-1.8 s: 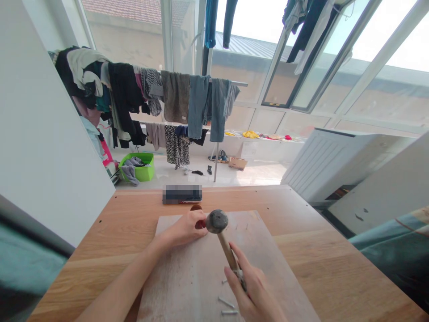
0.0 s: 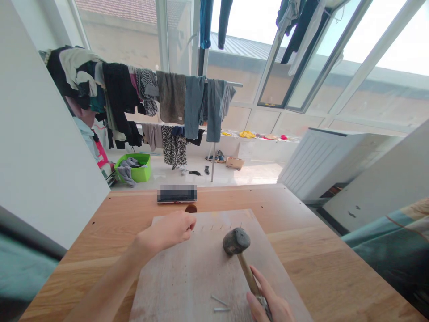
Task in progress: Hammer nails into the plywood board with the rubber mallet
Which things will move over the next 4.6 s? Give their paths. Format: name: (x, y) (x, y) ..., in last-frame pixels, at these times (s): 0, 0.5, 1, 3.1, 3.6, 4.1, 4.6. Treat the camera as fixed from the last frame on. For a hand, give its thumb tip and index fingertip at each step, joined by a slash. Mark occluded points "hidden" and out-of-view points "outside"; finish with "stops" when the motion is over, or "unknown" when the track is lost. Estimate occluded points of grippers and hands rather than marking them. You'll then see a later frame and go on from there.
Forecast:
rubber mallet: hidden hidden (239, 260) hidden hidden (234, 261) (201, 244)
steel nail: (220, 301) (220, 301) (220, 301) (187, 226) (186, 226) (186, 228) (178, 222)
left hand: (187, 231)/(189, 235) (190, 230)/(193, 234) (192, 231)/(197, 230) (184, 230)/(185, 235) (186, 228)/(186, 233) (184, 234)/(183, 233) (175, 235)/(180, 228)

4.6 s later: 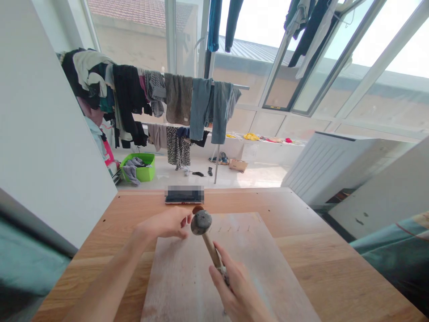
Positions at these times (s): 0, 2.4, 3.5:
rubber mallet: (210, 245) (239, 258) (202, 247)
steel nail: (187, 223) (194, 231) (194, 231)
steel nail: (225, 313) (185, 227) (174, 221)
left hand: (184, 235)/(188, 228) (180, 236)/(184, 235) (171, 229)/(175, 225)
right hand: (213, 267)/(210, 245) (244, 282)/(236, 258) (203, 268)/(201, 247)

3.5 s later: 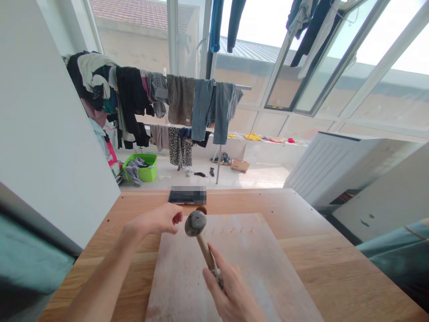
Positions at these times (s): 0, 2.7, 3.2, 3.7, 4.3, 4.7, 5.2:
rubber mallet: (204, 248) (278, 261) stops
steel nail: (177, 222) (188, 227) (188, 227) (188, 227) (188, 227) (189, 222) hidden
left hand: (174, 230)/(178, 225) (263, 283)/(266, 273) (199, 305)/(201, 281) (182, 295)/(184, 269) (194, 218)/(192, 211) (187, 225)/(190, 222) (187, 224)/(190, 226)

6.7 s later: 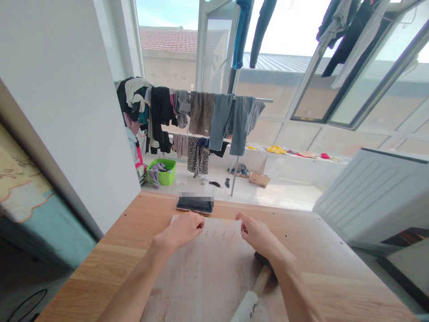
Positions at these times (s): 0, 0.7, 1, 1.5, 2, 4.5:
left hand: (200, 229)/(202, 235) (208, 232)/(208, 237) (211, 233)/(214, 237) (215, 233)/(218, 237) (213, 248)/(214, 253) outside
right hand: (247, 232)/(235, 222) (236, 232)/(223, 222) (229, 233)/(217, 224) (228, 231)/(216, 222) (224, 246)/(212, 236) outside/(212, 298)

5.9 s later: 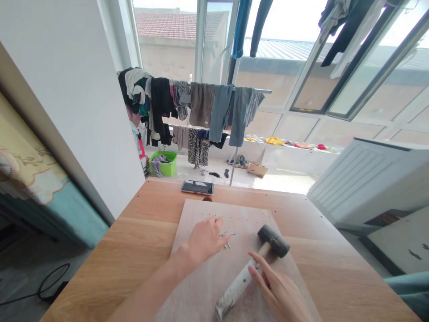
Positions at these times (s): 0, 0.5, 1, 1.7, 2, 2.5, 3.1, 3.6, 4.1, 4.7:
rubber mallet: (262, 253) (280, 256) (278, 245) (280, 238) (278, 240) (275, 238) (275, 237) (274, 237) (277, 238) (279, 238)
left hand: (227, 237)/(222, 231) (241, 241)/(240, 240) (256, 217)/(255, 218) (257, 220)/(261, 218) (258, 219)/(261, 219) (257, 220)/(261, 220) (257, 221)/(260, 220) (256, 222)/(262, 214) stops
right hand: (251, 269)/(247, 256) (274, 264)/(276, 258) (275, 251)/(275, 241) (274, 239)/(274, 230) (273, 241)/(273, 231) (271, 243)/(273, 230) (273, 244)/(272, 230) (272, 244)/(270, 228) (276, 244)/(276, 231) (275, 242)/(275, 232)

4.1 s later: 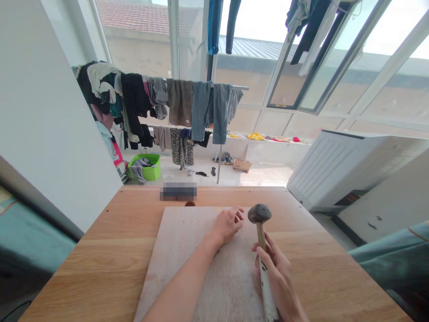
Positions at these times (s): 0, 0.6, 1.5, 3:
left hand: (241, 223)/(245, 215) (241, 224)/(245, 216) (240, 224)/(246, 217) (212, 296)/(230, 299)

